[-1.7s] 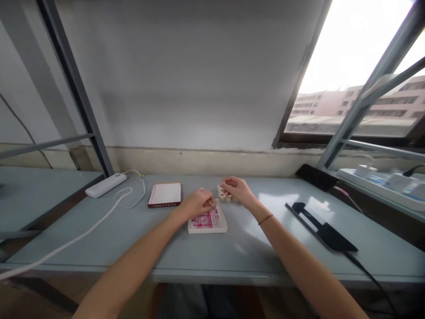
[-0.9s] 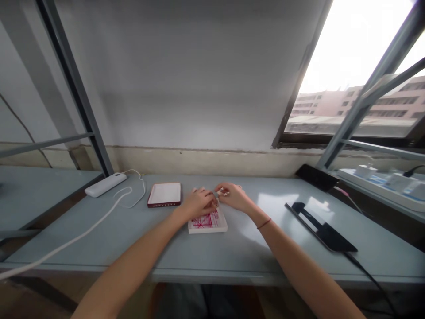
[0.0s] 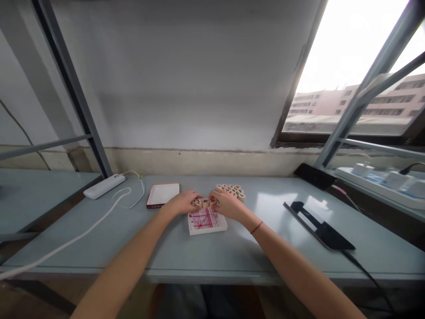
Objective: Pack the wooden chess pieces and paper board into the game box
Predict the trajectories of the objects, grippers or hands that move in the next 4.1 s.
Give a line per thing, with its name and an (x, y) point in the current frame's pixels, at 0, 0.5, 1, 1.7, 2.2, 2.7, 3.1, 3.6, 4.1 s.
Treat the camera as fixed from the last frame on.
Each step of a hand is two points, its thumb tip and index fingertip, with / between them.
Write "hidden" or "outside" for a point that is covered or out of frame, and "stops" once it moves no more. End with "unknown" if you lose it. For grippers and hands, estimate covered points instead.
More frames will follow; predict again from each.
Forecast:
round wooden chess piece: hidden (218, 185) (200, 184) (204, 208) (199, 203) (199, 203) (199, 203) (199, 203) hidden
round wooden chess piece: hidden hidden (209, 182) (216, 188) (201, 209) (194, 209) stops
round wooden chess piece: hidden hidden hidden hidden hidden hidden hidden (223, 184) (201, 189)
left hand: (200, 207)/(203, 200) (198, 208)/(202, 203) (204, 198)/(203, 187) (204, 217)/(206, 214) (192, 201)/(193, 202) (191, 200)/(195, 201) (194, 197)/(196, 198) (200, 199)/(201, 198) (206, 196)/(207, 188)
right hand: (216, 205)/(211, 201) (217, 188)/(217, 184) (205, 184)/(205, 181) (215, 192)/(214, 191) (205, 216)/(204, 214) (199, 214)/(197, 211) (217, 188)/(215, 186) (225, 189)/(223, 184) (202, 190)/(202, 188)

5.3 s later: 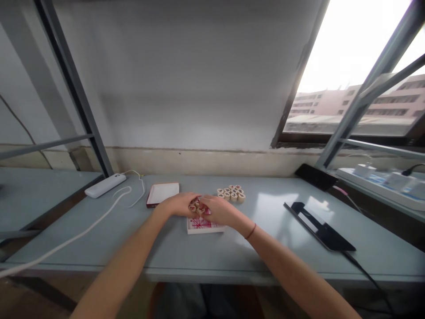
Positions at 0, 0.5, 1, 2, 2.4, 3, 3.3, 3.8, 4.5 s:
round wooden chess piece: hidden hidden hidden (230, 185) (207, 194) (212, 209) (209, 210) hidden hidden
round wooden chess piece: hidden hidden hidden hidden (214, 191) (219, 190) (214, 200) (209, 208) hidden
left hand: (197, 217)/(205, 202) (203, 216)/(209, 201) (201, 215)/(207, 209) (205, 213)/(208, 196) (211, 200)/(212, 191) (211, 214)/(207, 214) (207, 215)/(204, 208) (206, 217)/(210, 200) (209, 216)/(216, 209)
right hand: (203, 214)/(202, 209) (223, 185)/(221, 184) (229, 189)/(229, 189) (231, 188)/(231, 187) (209, 197)/(209, 194) (218, 194)/(217, 192) (217, 207)/(212, 204) (214, 212)/(214, 211) (233, 180)/(231, 185)

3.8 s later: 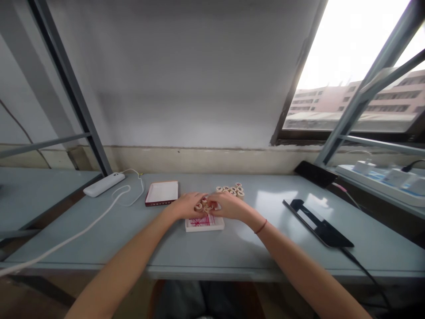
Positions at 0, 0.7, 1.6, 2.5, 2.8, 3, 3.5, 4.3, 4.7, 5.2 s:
round wooden chess piece: hidden hidden hidden (210, 193) (214, 206) (216, 209) (215, 208) hidden hidden hidden
round wooden chess piece: hidden hidden hidden (217, 190) (224, 182) (224, 183) (217, 193) (211, 200) stops
left hand: (204, 215)/(209, 198) (208, 214)/(214, 207) (207, 213)/(213, 209) (210, 197)/(213, 192) (214, 207)/(217, 208) (216, 210)/(218, 211) (216, 212)/(217, 213) (203, 216)/(208, 198) stops
right hand: (213, 210)/(213, 209) (232, 178)/(230, 182) unknown

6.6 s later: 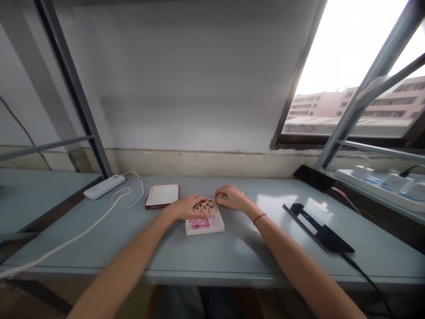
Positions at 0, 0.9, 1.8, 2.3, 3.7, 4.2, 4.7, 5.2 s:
round wooden chess piece: (219, 196) (204, 199) (194, 209) (190, 211) (190, 213) hidden hidden hidden
round wooden chess piece: hidden hidden hidden (226, 193) (223, 193) (200, 203) (195, 216) (190, 215)
round wooden chess piece: hidden hidden hidden hidden hidden (209, 201) (211, 199) (203, 208)
left hand: (207, 216)/(209, 201) (205, 207)/(205, 202) (194, 224)/(198, 224) (184, 204)/(192, 206) (200, 218)/(202, 204) (205, 212)/(204, 199) (203, 221)/(204, 216) (198, 218)/(202, 216)
right hand: (218, 199)/(216, 198) (205, 207)/(204, 202) (205, 211)/(201, 207) (198, 221)/(196, 221) (219, 191)/(221, 196) (207, 203)/(200, 208) (213, 203)/(211, 197) (210, 214)/(203, 211)

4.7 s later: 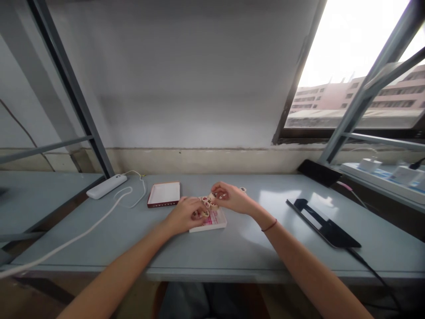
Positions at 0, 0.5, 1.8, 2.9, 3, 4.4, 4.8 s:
round wooden chess piece: (212, 196) (205, 205) (200, 212) stops
round wooden chess piece: hidden (236, 190) (234, 188) (212, 213) (208, 206) (208, 212) hidden
left hand: (205, 218)/(206, 213) (199, 215)/(203, 213) (198, 221)/(204, 205) (205, 201)/(209, 197) (207, 205)/(210, 201) (206, 221)/(212, 202) (206, 220)/(212, 201)
right hand: (214, 200)/(212, 194) (212, 211)/(205, 208) (231, 186)/(236, 196) (210, 218)/(211, 221) (213, 206)/(216, 212) (213, 213)/(212, 210) (210, 209)/(210, 211)

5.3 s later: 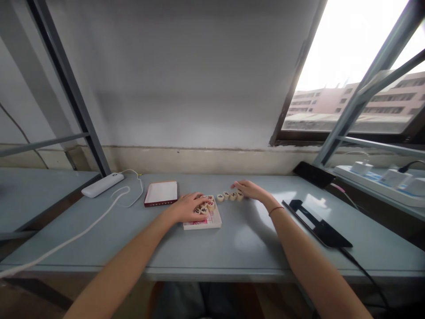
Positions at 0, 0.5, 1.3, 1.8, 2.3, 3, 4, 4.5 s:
round wooden chess piece: (239, 190) (246, 192) (218, 186) (218, 198) (213, 205) (212, 210) stops
round wooden chess piece: (220, 198) (220, 198) (220, 198) hidden hidden (219, 196) (205, 196) (193, 215)
left hand: (205, 217)/(210, 201) (206, 220)/(210, 197) (211, 204)/(211, 199) (214, 216)/(213, 215) (211, 220)/(209, 213) (196, 218)/(189, 210) (203, 208)/(204, 203) (194, 224)/(198, 225)
right hand: (236, 184)/(234, 190) (248, 194)/(247, 196) (218, 187)/(219, 185) (219, 202)/(218, 197) (218, 212)/(218, 207) (220, 196)/(218, 194) (207, 196)/(206, 196) (206, 200)/(205, 198)

